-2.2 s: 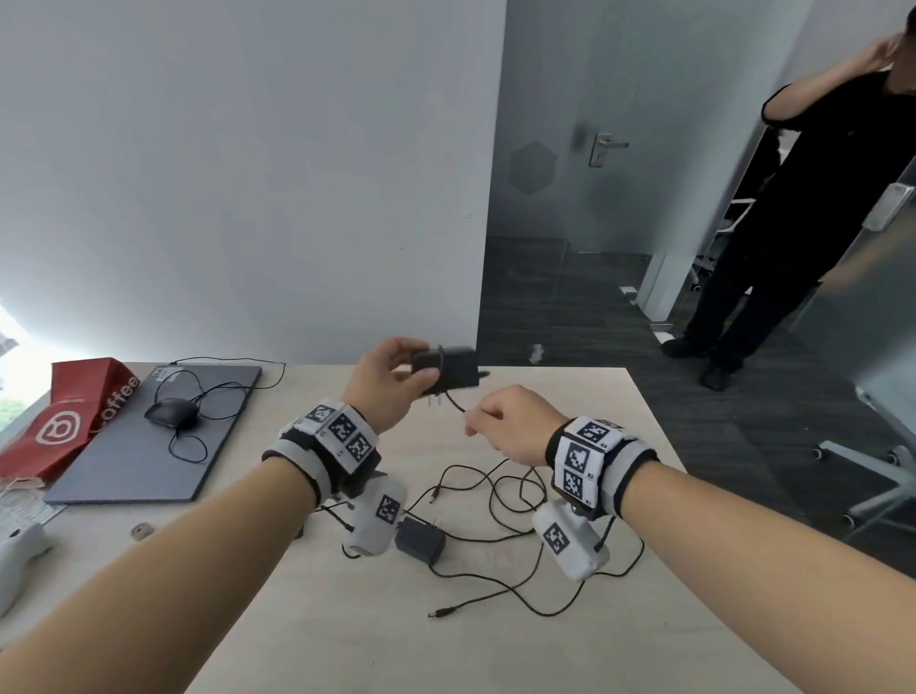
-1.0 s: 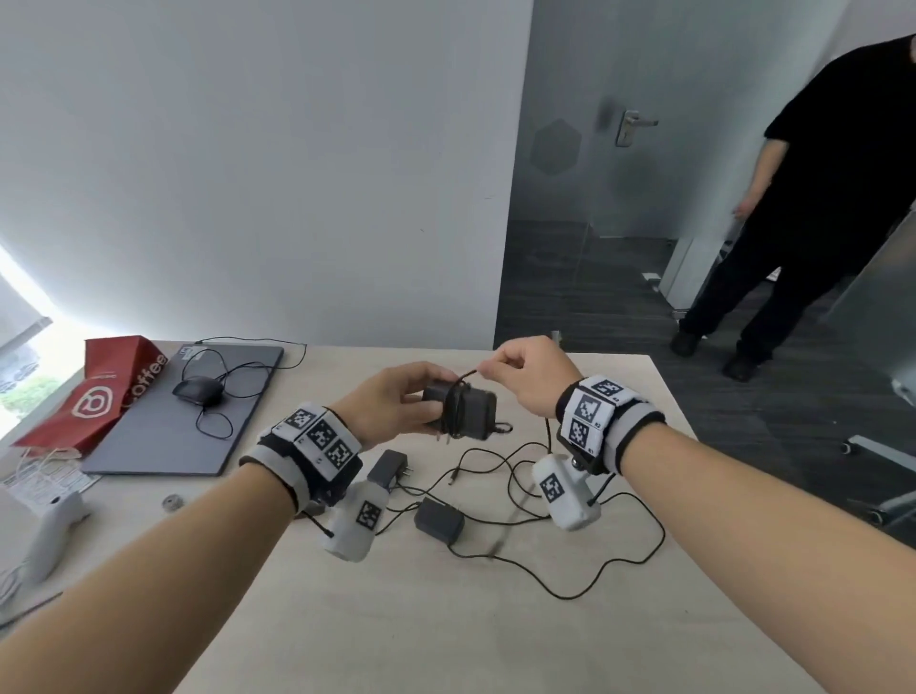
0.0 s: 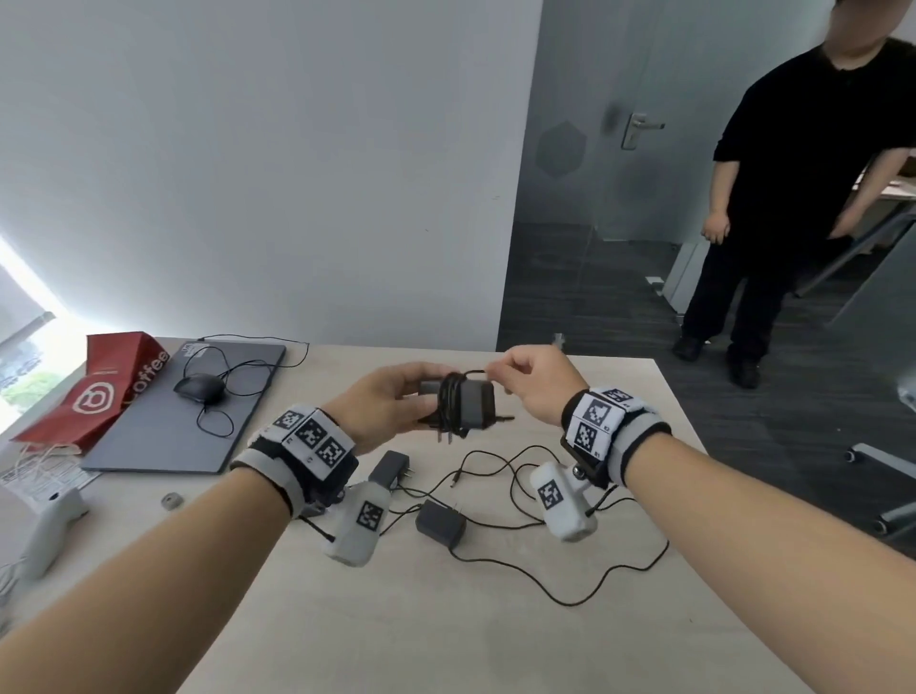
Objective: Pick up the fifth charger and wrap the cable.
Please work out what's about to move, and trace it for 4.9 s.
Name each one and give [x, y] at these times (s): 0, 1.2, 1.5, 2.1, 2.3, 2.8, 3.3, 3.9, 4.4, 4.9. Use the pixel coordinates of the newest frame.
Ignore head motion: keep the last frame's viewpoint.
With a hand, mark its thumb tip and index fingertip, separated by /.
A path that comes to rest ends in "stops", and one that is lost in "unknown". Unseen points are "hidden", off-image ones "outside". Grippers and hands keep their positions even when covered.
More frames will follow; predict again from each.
black charger with cable: [462, 403] [462, 369] [470, 359] [476, 358] [477, 354] [469, 348] [446, 358] [437, 362] [364, 398] [320, 444]
left hand: [441, 402]/[459, 377] [452, 382]/[464, 368] [459, 371]/[469, 367] [480, 368]/[477, 356] [475, 364]/[471, 349] [460, 366]/[456, 347] [434, 370]/[405, 331] [423, 377]/[416, 347] [375, 414]/[368, 381] [337, 445]/[336, 417]
right hand: [486, 366]/[491, 382] [502, 369]/[499, 364] [476, 366]/[492, 343] [501, 363]/[491, 328] [508, 349]/[494, 334] [487, 350]/[489, 357] [495, 383]/[493, 353] [479, 344]/[477, 365] [374, 401]/[396, 425] [343, 450]/[374, 475]

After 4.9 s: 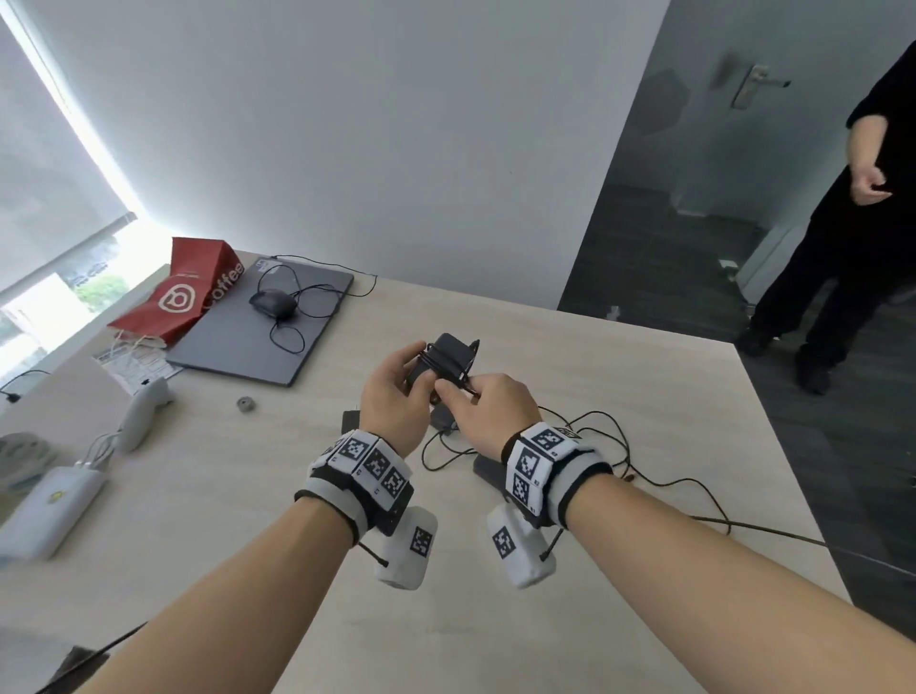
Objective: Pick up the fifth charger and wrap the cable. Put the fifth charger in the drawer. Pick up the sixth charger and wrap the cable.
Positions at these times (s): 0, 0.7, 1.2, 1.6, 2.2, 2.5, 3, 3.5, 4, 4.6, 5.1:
black charger with cable: [444, 365] outside outside outside outside outside outside outside hidden hidden hidden
left hand: [427, 374]/[427, 347] [320, 688]/[250, 592] outside outside outside outside outside outside [297, 506]/[291, 483] [490, 499]/[495, 447] [498, 481]/[508, 452]
right hand: [437, 380]/[460, 410] [294, 643]/[322, 653] outside outside outside outside outside outside [343, 532]/[343, 515] [566, 516]/[558, 507] [602, 504]/[594, 497]

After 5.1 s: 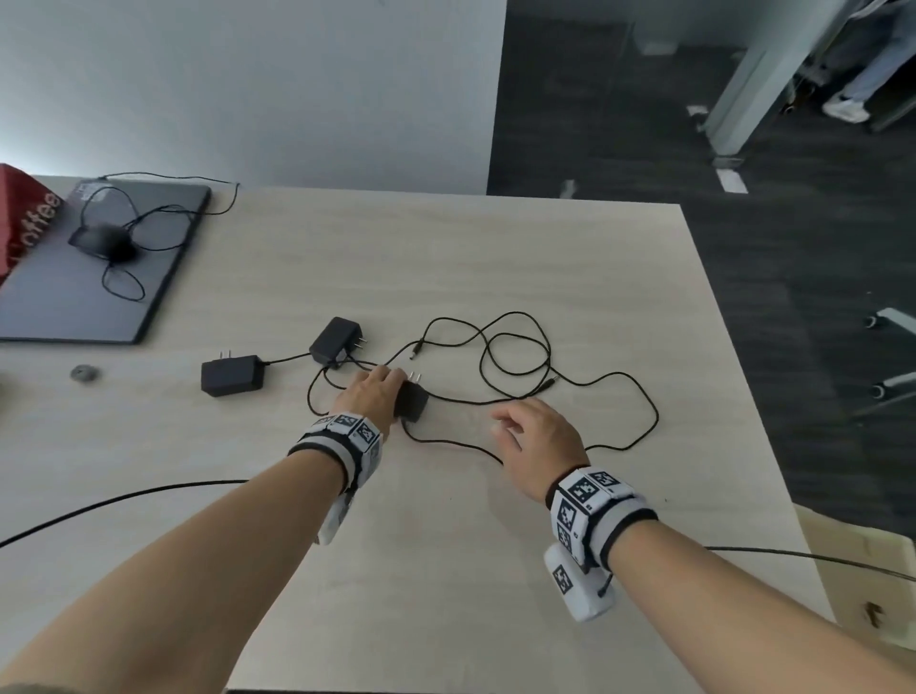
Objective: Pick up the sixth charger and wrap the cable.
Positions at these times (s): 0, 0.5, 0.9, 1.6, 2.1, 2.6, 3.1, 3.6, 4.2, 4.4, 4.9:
black charger with cable: [409, 401] [313, 222] [238, 211] [345, 408] [284, 340] [305, 374] [254, 307] [261, 391] [249, 356] [274, 401] [256, 298]
left hand: [393, 413]/[404, 378] [271, 213]/[324, 223] [168, 188]/[230, 231] [268, 502]/[312, 414] [254, 408]/[232, 332] [189, 529]/[154, 420] [204, 383]/[171, 281] [186, 470]/[191, 387] [200, 388]/[237, 315] [196, 440]/[234, 367] [158, 354]/[218, 272]
right hand: [499, 426]/[492, 418] [347, 321]/[370, 305] [312, 345]/[322, 398] [338, 339]/[354, 354] [272, 421]/[298, 460] [313, 340]/[318, 359] [251, 397]/[259, 418] [225, 325]/[257, 342] [193, 376]/[235, 408] [245, 284]/[272, 311] [253, 355]/[231, 394]

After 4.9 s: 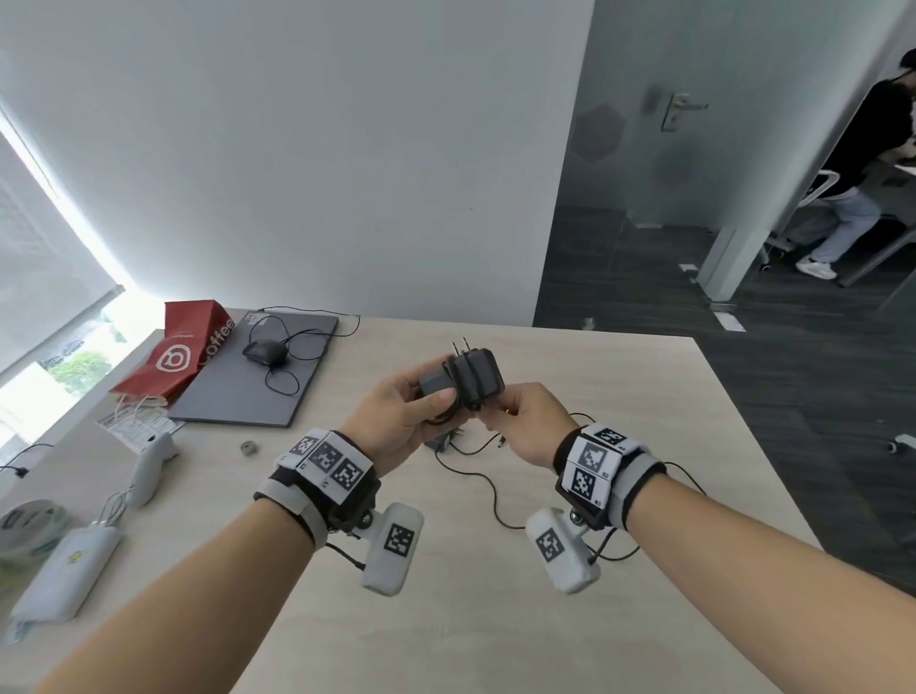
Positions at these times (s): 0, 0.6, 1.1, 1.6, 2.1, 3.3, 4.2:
black charger with cable: [462, 379] [444, 366] [450, 370] [460, 369] [458, 367] [452, 358] [437, 456]
left hand: [456, 396]/[465, 361] [446, 376]/[446, 349] [450, 380]/[443, 359] [464, 382]/[455, 361] [469, 380]/[459, 361] [464, 376]/[454, 353] [433, 478]/[422, 438]
right hand: [477, 406]/[478, 423] [493, 396]/[497, 402] [502, 357]/[499, 349] [508, 365]/[482, 344] [480, 371]/[476, 362] [480, 366]/[459, 349] [426, 406]/[435, 393]

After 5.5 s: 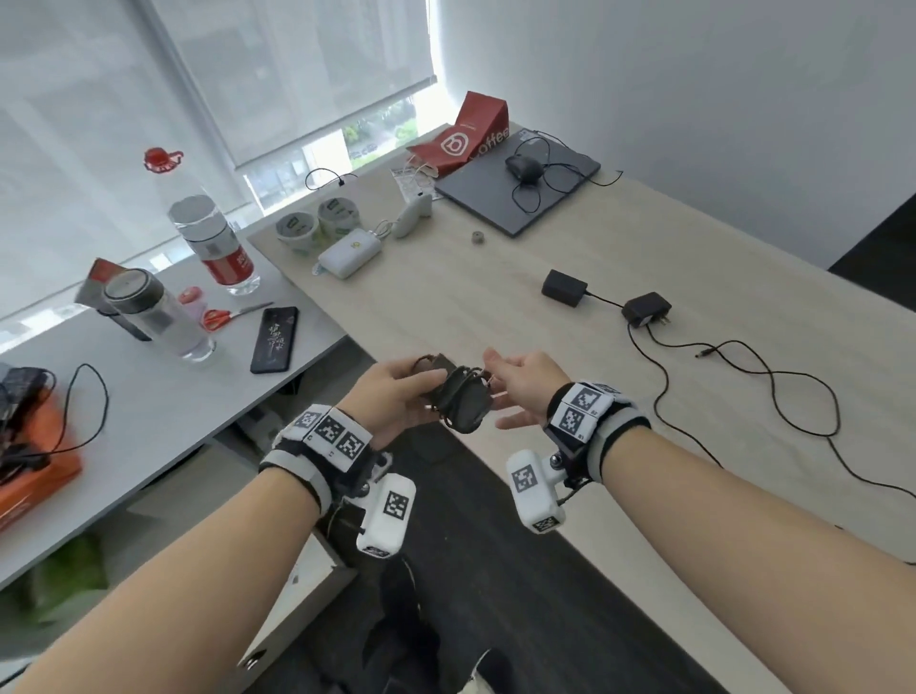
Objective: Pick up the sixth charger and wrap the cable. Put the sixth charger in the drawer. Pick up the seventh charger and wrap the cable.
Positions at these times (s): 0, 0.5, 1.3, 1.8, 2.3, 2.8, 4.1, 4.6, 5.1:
black charger with cable: [455, 393] [318, 400] [193, 452] [196, 578] [244, 569] [242, 558] hidden hidden hidden
left hand: [444, 380]/[455, 375] [297, 403]/[308, 398] [162, 450]/[189, 447] [197, 576]/[186, 570] [250, 567]/[237, 561] [252, 556]/[239, 557] [645, 336]/[624, 305] [659, 321]/[642, 282] [667, 312]/[654, 299]
right hand: [483, 348]/[484, 379] [330, 391]/[336, 395] [189, 440]/[203, 438] [217, 522]/[236, 510] [324, 514]/[333, 508] [312, 512]/[321, 505] [687, 394]/[687, 390] [709, 393]/[707, 386] [713, 360]/[716, 356]

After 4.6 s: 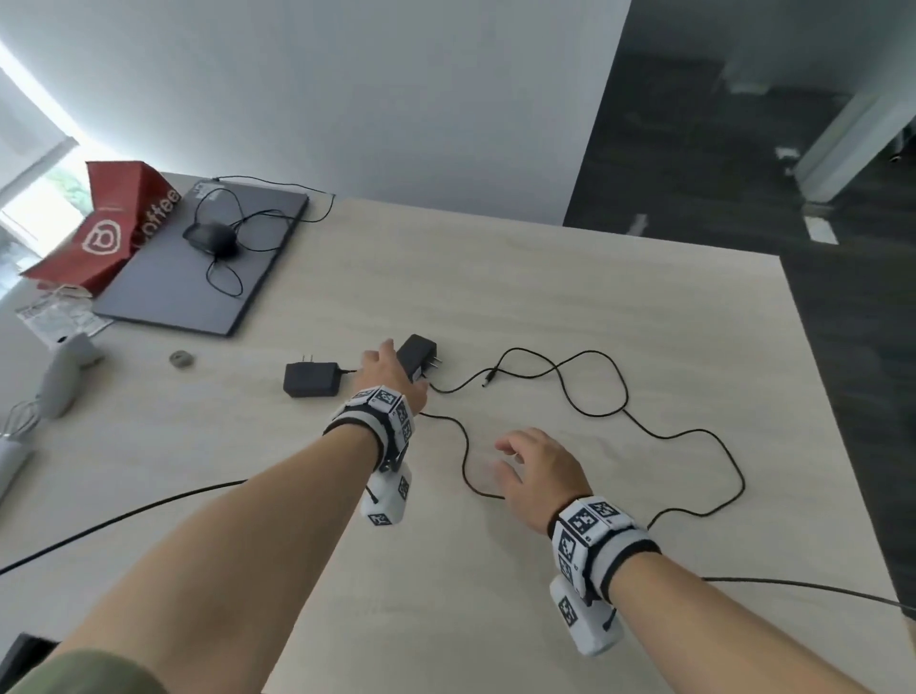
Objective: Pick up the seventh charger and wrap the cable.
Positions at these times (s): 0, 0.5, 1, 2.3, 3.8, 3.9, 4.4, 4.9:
black charger with cable: [415, 355] [423, 344] [441, 315] [103, 546] outside outside outside outside
left hand: [422, 381]/[387, 341] [430, 361]/[413, 347] [438, 315]/[454, 322] [46, 621]/[112, 507] outside outside/[11, 507] outside/[70, 453] outside
right hand: [496, 459]/[494, 445] [484, 419]/[489, 405] [459, 423]/[471, 444] [250, 450]/[292, 502] [172, 470]/[162, 550] [146, 493]/[147, 600] [150, 517]/[139, 573] [132, 591]/[141, 591]

